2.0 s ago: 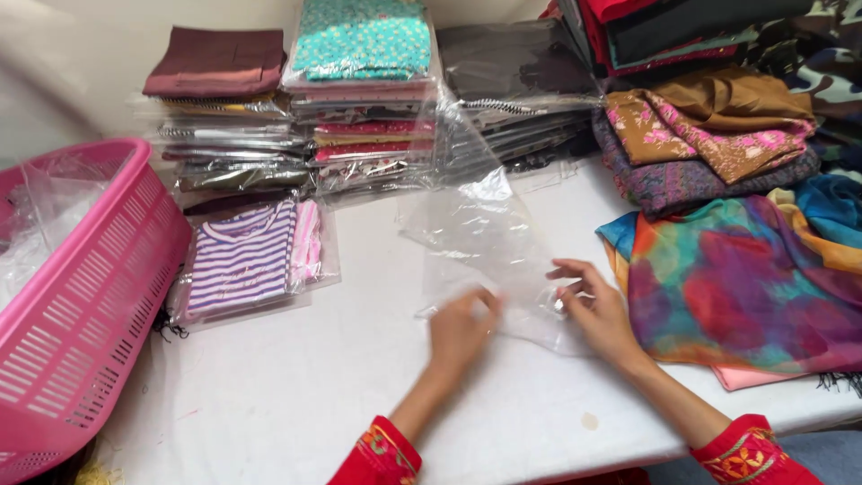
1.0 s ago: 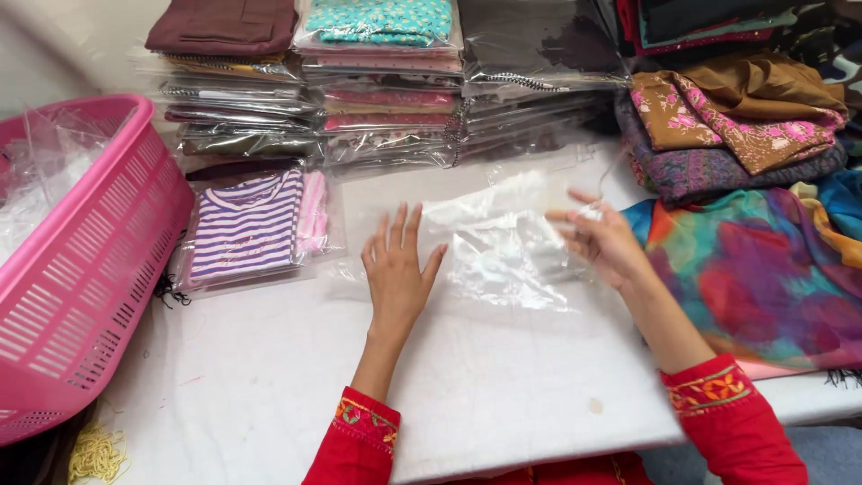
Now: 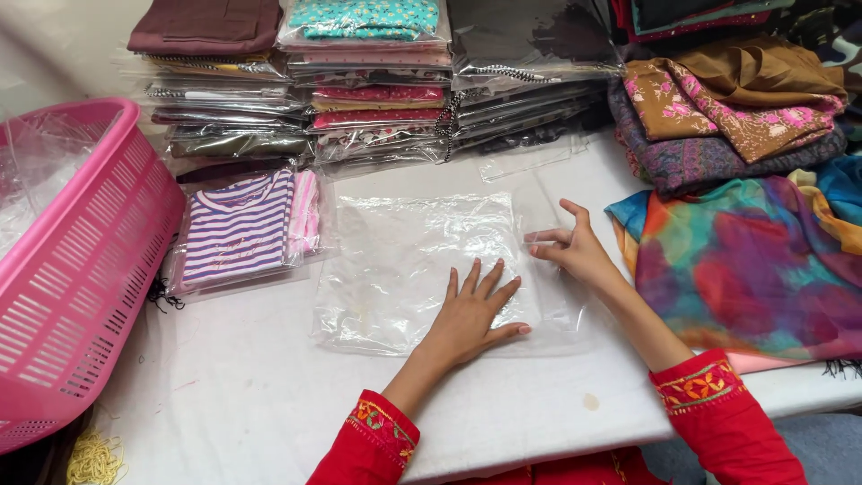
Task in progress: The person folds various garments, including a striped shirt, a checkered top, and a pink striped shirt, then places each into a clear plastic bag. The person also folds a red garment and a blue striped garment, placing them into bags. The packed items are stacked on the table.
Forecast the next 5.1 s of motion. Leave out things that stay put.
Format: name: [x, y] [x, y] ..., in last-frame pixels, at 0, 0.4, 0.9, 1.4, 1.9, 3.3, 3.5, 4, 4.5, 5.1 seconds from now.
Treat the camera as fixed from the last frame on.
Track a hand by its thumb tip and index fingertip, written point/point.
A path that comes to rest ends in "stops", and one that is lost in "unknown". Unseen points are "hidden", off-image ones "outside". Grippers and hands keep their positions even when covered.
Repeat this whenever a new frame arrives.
clear plastic bag: [444, 269] [429, 228] [433, 258] [440, 287] [454, 304] stops
yellow and black striped shirt: hidden hidden hidden hidden outside outside [461, 123] [496, 254] stops
left hand: [527, 331]/[516, 277] [436, 312]/[429, 316] [444, 271]/[430, 248] [500, 302]/[485, 257] [497, 282]/[485, 257] [479, 273]/[471, 245] [459, 262]/[458, 256] [430, 261]/[403, 241] [441, 290]/[441, 256] [448, 270]/[439, 255]
right hand: [536, 249]/[568, 202] [529, 289]/[520, 287] [505, 311]/[488, 283] [544, 236]/[525, 244] outside outside [526, 132]/[518, 108] [584, 236]/[586, 231] [492, 217]/[503, 201] [474, 243]/[471, 210]

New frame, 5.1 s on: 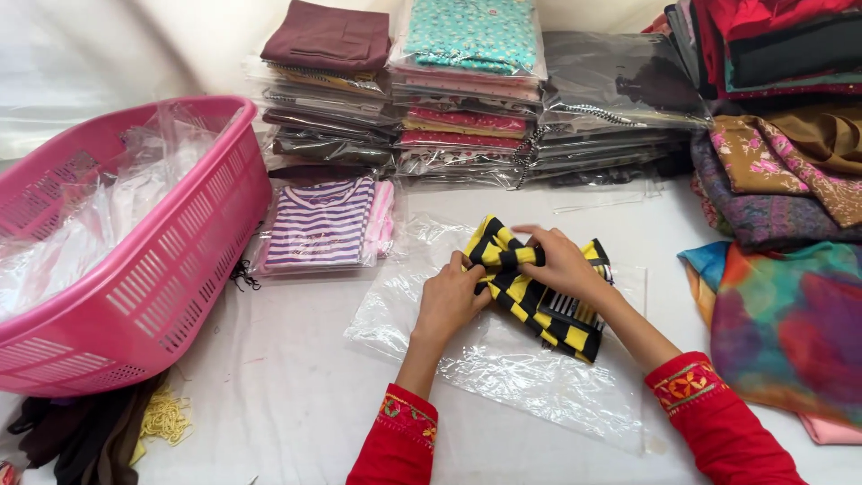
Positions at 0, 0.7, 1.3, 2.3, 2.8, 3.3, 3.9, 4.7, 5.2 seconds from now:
clear plastic bag: [501, 330] [501, 330] [501, 330] [488, 298] [482, 292] [483, 291] [474, 302] [493, 309] [496, 318]
yellow and black striped shirt: [539, 287] [635, 251] [697, 256] [615, 328] [585, 328] [581, 320] [549, 306] [517, 307] [470, 289]
left hand: [488, 291]/[480, 276] [581, 368]/[577, 312] [571, 354]/[574, 326] [516, 269]/[527, 270] [538, 283]/[543, 279] [541, 287]/[544, 283] [555, 309]/[558, 298] [577, 321]/[578, 300] [586, 333]/[589, 299]
right hand: [515, 268]/[515, 236] [647, 249]/[649, 208] [710, 242]/[705, 216] [602, 332]/[586, 311] [578, 340]/[570, 281] [589, 302]/[576, 279] [531, 326]/[521, 284] [508, 308]/[483, 273] [470, 335]/[448, 291]

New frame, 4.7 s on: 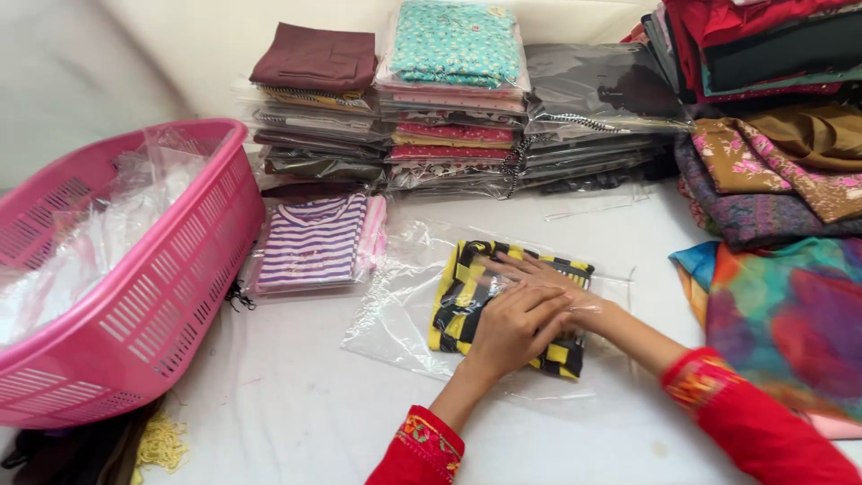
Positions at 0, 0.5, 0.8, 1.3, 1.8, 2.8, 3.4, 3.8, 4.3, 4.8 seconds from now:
clear plastic bag: [485, 310] [489, 319] [519, 335] [533, 353] [542, 344] [548, 351] [541, 341] [536, 343] [535, 344] [561, 350]
yellow and black striped shirt: [509, 307] [462, 292] [488, 300] [506, 329] [502, 320] [504, 325] [480, 315] [491, 311] [480, 313] [506, 292]
left hand: [566, 318]/[567, 297] [576, 330]/[577, 296] [605, 381]/[594, 317] [576, 322]/[574, 298] [408, 243]/[413, 240] [416, 214]/[421, 210] [403, 259]/[400, 260] [480, 304]/[468, 262] outside/[507, 456] [461, 344]/[420, 314]
right hand: [500, 309]/[474, 275] [464, 337]/[441, 294] [504, 355]/[483, 316] [479, 312]/[469, 268] [474, 315]/[470, 265] [472, 324]/[466, 272] [448, 308]/[442, 259] [576, 364]/[562, 305] [648, 283]/[624, 266] [597, 282]/[590, 259]

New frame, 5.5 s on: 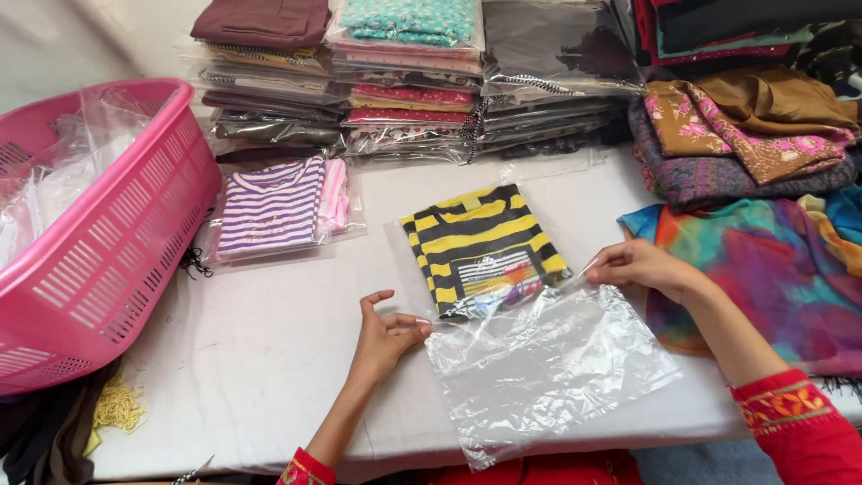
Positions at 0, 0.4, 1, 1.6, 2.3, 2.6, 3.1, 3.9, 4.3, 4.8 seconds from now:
clear plastic bag: [525, 317] [491, 251] [482, 269] [482, 269] [509, 272] [507, 271] [505, 283] [503, 284] [459, 240] [301, 196]
yellow and black striped shirt: [485, 252] [491, 254] [476, 268] [476, 268] [509, 270] [508, 268] [504, 282] [501, 282] [459, 240] [301, 195]
left hand: [424, 329]/[391, 296] [378, 231]/[324, 212] [381, 335]/[383, 309] [376, 285]/[364, 261] [419, 281]/[384, 254] [432, 272]/[399, 250] [427, 282]/[398, 254] [422, 279]/[406, 252] [381, 251]/[362, 222] [283, 231]/[240, 194]
right hand: [592, 277]/[588, 281] [626, 186]/[623, 170] [631, 296]/[611, 286] [546, 239]/[553, 221] [571, 251]/[578, 244] [575, 250]/[582, 243] [580, 263]/[601, 239] [569, 282]/[583, 263] [540, 242]/[560, 217] [359, 195]/[367, 170]

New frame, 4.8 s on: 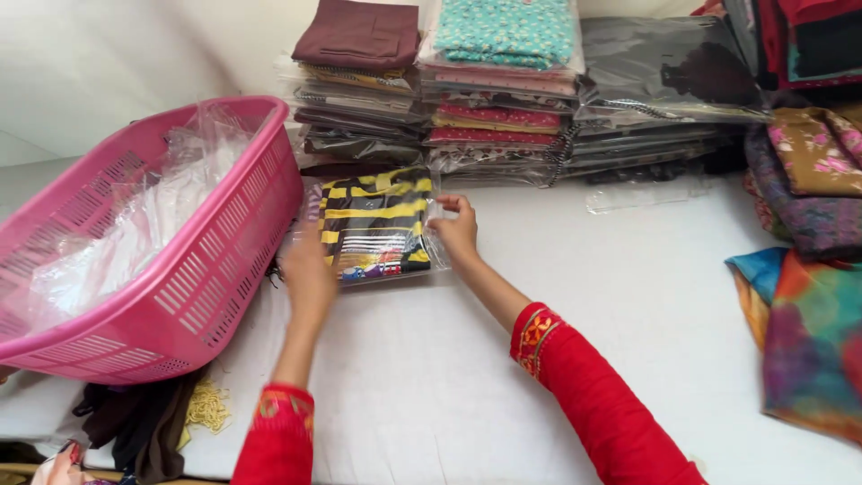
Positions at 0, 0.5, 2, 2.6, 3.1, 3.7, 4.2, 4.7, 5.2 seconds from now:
clear plastic bag: hidden hidden hidden [185, 212] [165, 134] [515, 243] [531, 294] [556, 285] [555, 244]
left hand: [354, 258]/[318, 219] [370, 296]/[356, 243] [350, 221]/[342, 200] [254, 186]/[232, 203] [120, 152]/[125, 148] [582, 294]/[586, 273] [546, 324]/[542, 289] [533, 341]/[534, 318] [600, 324]/[598, 276]
right hand: [428, 222]/[439, 198] [419, 217]/[427, 199] [520, 321]/[507, 286] [541, 342]/[534, 302] [535, 344]/[528, 304] [664, 226]/[632, 217] [613, 317]/[609, 293] [616, 374]/[599, 298] [658, 289]/[641, 273]

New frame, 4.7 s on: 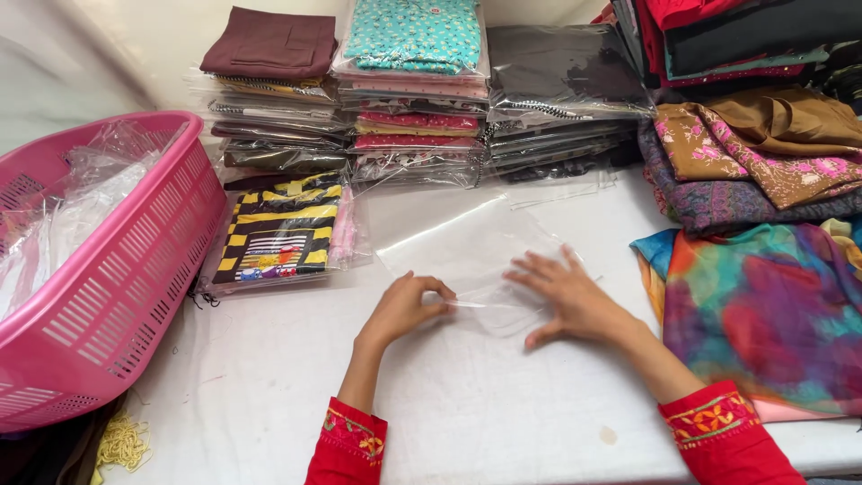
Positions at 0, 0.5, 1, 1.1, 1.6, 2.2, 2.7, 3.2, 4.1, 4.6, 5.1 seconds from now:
clear plastic bag: [471, 267] [463, 227] [445, 289] [443, 290] [440, 283] [443, 290] [450, 317] stops
left hand: [451, 321]/[453, 300] [501, 296]/[492, 251] [499, 313]/[491, 277] [493, 309]/[490, 289] [491, 296]/[490, 286] [492, 306]/[488, 275] [489, 303]/[490, 292] stops
right hand: [525, 343]/[506, 274] [558, 261]/[547, 249] [545, 288]/[546, 251] [545, 288]/[548, 251] [536, 297]/[537, 268] [539, 304]/[517, 285] [572, 240]/[559, 231] outside outside unknown

